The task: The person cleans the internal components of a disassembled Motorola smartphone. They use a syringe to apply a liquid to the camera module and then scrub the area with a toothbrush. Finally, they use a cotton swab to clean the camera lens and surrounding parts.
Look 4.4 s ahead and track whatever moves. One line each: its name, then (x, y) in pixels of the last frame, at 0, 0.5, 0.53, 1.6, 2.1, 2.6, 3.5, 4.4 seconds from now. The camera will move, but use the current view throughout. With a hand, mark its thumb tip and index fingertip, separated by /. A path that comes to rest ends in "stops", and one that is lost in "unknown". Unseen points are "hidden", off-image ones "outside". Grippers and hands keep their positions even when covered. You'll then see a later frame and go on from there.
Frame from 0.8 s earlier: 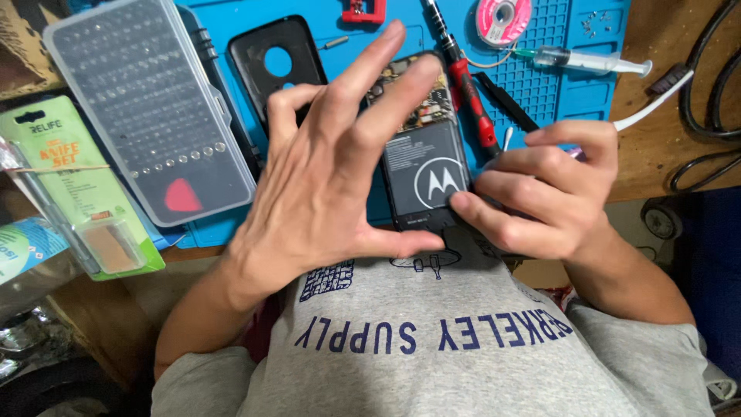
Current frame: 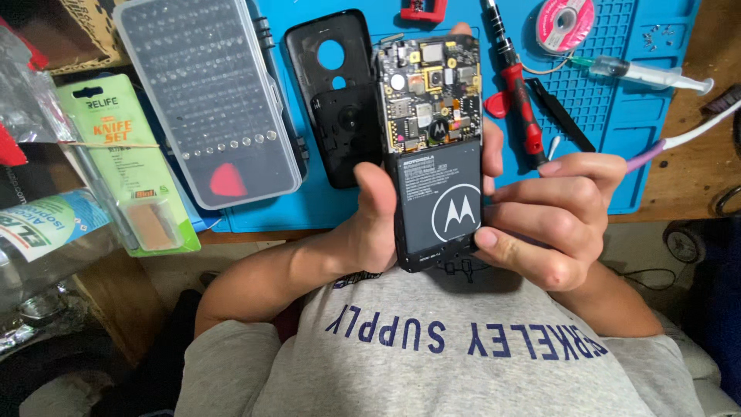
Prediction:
opened Motorola smartphone with exposed circuit board and battery: (433, 151) (426, 156) (417, 158) (419, 164) (428, 163) (389, 163) (380, 147) (471, 171)
left hand: (357, 178)/(486, 176) (347, 202)/(479, 170) (348, 218)/(452, 124) (344, 212)/(438, 46) (361, 173)/(496, 185) (331, 217)/(387, 37) (354, 190)/(434, 149) (402, 162)/(513, 131)
right hand: (495, 230)/(486, 238) (481, 256)/(494, 241) (479, 255)/(490, 237) (476, 253)/(492, 249) (489, 251)/(493, 253) (437, 250)/(474, 256) (429, 232)/(449, 241) (485, 273)/(603, 253)

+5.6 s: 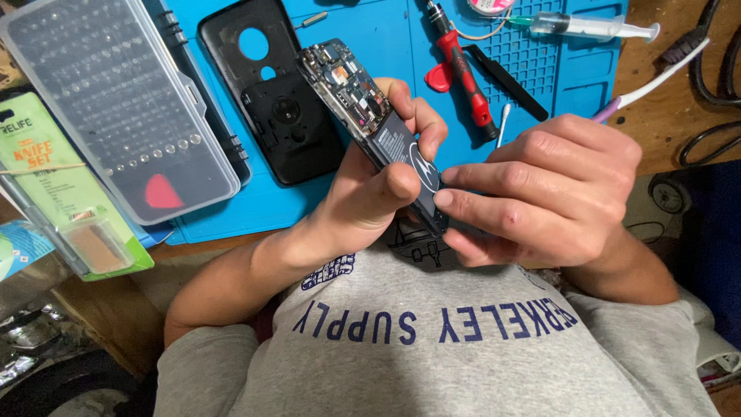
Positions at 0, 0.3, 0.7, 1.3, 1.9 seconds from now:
left hand: (399, 181)/(408, 124) (420, 167)/(402, 121) (432, 154)/(400, 118) (441, 169)/(401, 114) (390, 157)/(459, 79)
right hand: (447, 238)/(440, 192) (452, 248)/(438, 206) (445, 247)/(460, 224) (450, 234)/(465, 213) (432, 228)/(508, 181)

